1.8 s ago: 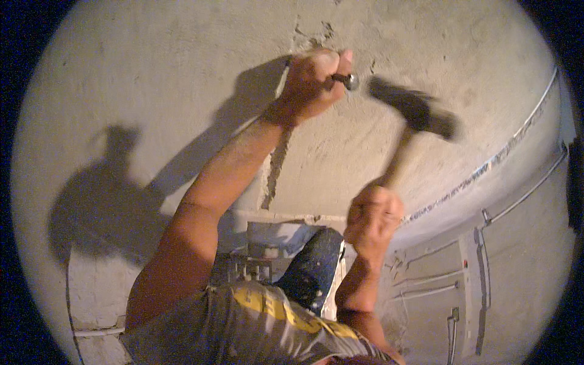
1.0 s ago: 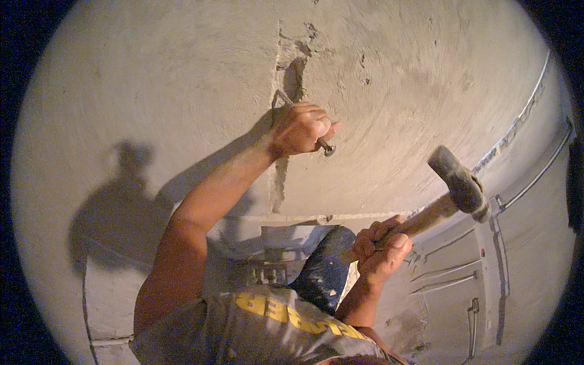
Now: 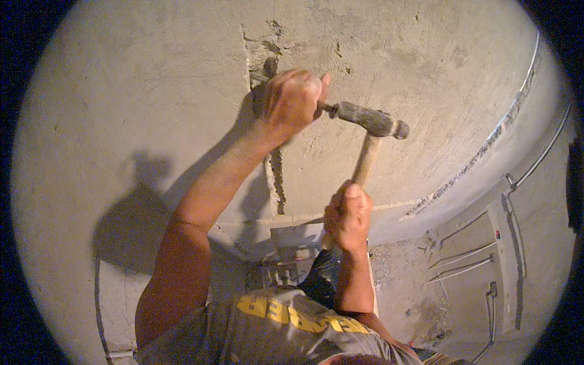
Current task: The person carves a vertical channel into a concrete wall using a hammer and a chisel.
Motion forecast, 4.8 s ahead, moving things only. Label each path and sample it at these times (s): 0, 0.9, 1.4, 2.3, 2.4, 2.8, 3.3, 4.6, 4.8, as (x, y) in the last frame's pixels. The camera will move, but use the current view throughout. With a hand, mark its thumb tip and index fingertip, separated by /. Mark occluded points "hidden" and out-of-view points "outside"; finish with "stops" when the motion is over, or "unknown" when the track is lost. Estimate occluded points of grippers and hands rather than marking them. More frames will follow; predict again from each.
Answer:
wooden-handled hammer: (367, 157) (517, 250) (454, 121) (403, 118) (478, 130) (401, 109) (383, 104) (512, 327) (393, 93)
metal chisel: (301, 97) (305, 80) (303, 55) (303, 52) (297, 53) (301, 47) (296, 44) (297, 44) (301, 47)
left hand: (329, 89)/(310, 98) (322, 51)/(301, 73) (310, 25)/(302, 51) (305, 23)/(298, 52) (301, 21)/(296, 50) (305, 21)/(300, 48) (302, 21)/(297, 47) (307, 20)/(301, 44) (307, 19)/(299, 40)
right hand: (353, 194)/(349, 208) (486, 266)/(475, 225) (431, 202)/(423, 187) (390, 171)/(385, 183) (416, 208)/(424, 202) (375, 168)/(381, 170) (388, 164)/(383, 179) (522, 263)/(494, 254) (391, 148)/(385, 166)

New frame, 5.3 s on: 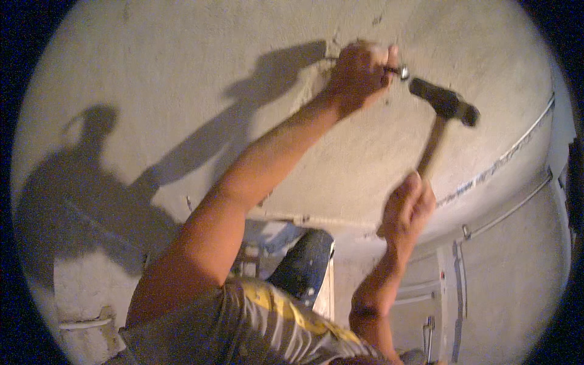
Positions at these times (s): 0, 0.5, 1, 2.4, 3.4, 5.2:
wooden-handled hammer: (433, 142) (405, 133) (471, 288) (384, 232) outside (401, 231)
metal chisel: (380, 68) (370, 70) (358, 128) (299, 71) (289, 67) (346, 175)
left hand: (397, 58)/(377, 73) (387, 66)/(371, 75) (390, 132)/(368, 128) (323, 68)/(321, 66) (320, 81)/(320, 71) (336, 166)/(367, 162)
right hand: (415, 178)/(403, 194) (402, 175)/(391, 188) (455, 287)/(445, 263) (371, 247)/(353, 245) (427, 128)/(453, 111) (382, 245)/(380, 232)

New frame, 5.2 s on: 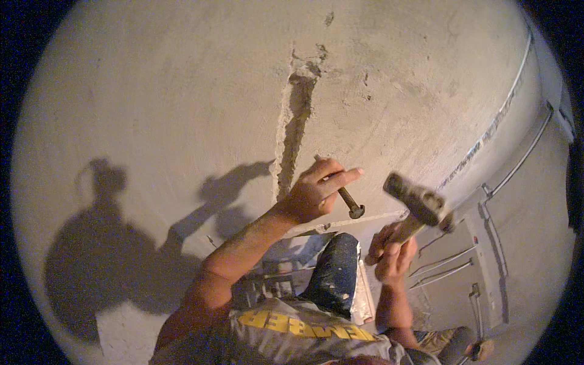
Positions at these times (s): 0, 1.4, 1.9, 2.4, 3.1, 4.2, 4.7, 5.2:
wooden-handled hammer: (409, 226) (145, 120) (195, 124) (168, 137) (281, 137) (116, 210) (327, 137) (310, 128)
metal chisel: (341, 190) (238, 114) (251, 115) (262, 116) (258, 102) hidden (268, 100) hidden
left hand: (330, 183)/(358, 171) (273, 88)/(270, 89) (292, 89)/(277, 77) (288, 99)/(272, 88) (321, 97)/(306, 76) (302, 96)/(287, 81) (315, 88)/(304, 77) (320, 88)/(310, 81)
right hand: (393, 245)/(390, 232) (295, 149)/(328, 75) (278, 146)/(311, 66) (256, 167)/(278, 82) (340, 120)/(353, 99) (302, 148)/(304, 122) (368, 129)/(370, 111) (374, 126)/(380, 100)

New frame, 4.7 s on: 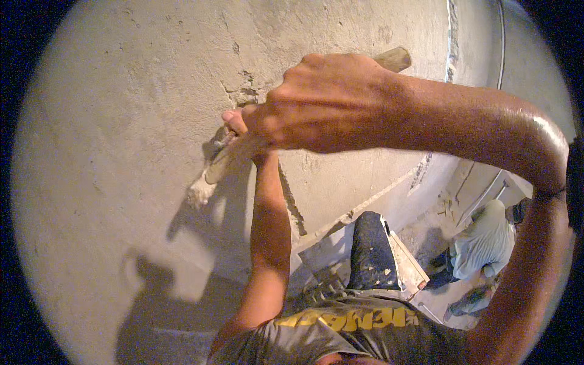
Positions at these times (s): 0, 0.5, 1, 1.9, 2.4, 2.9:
wooden-handled hammer: (233, 157) (191, 168) (102, 220) (107, 228) (393, 111) (345, 243)
metal chisel: (226, 137) hidden hidden hidden (269, 174) (316, 243)
left hand: (258, 107)/(245, 103) (262, 104)/(252, 103) (257, 106)/(251, 106) (254, 113)/(254, 117) (272, 145)/(269, 158) (320, 240)/(315, 248)
right hand: (260, 133)/(258, 116) (240, 136)/(229, 117) (214, 216)/(197, 184) (195, 170)/(181, 141) (392, 151)/(392, 137) (353, 254)/(360, 255)

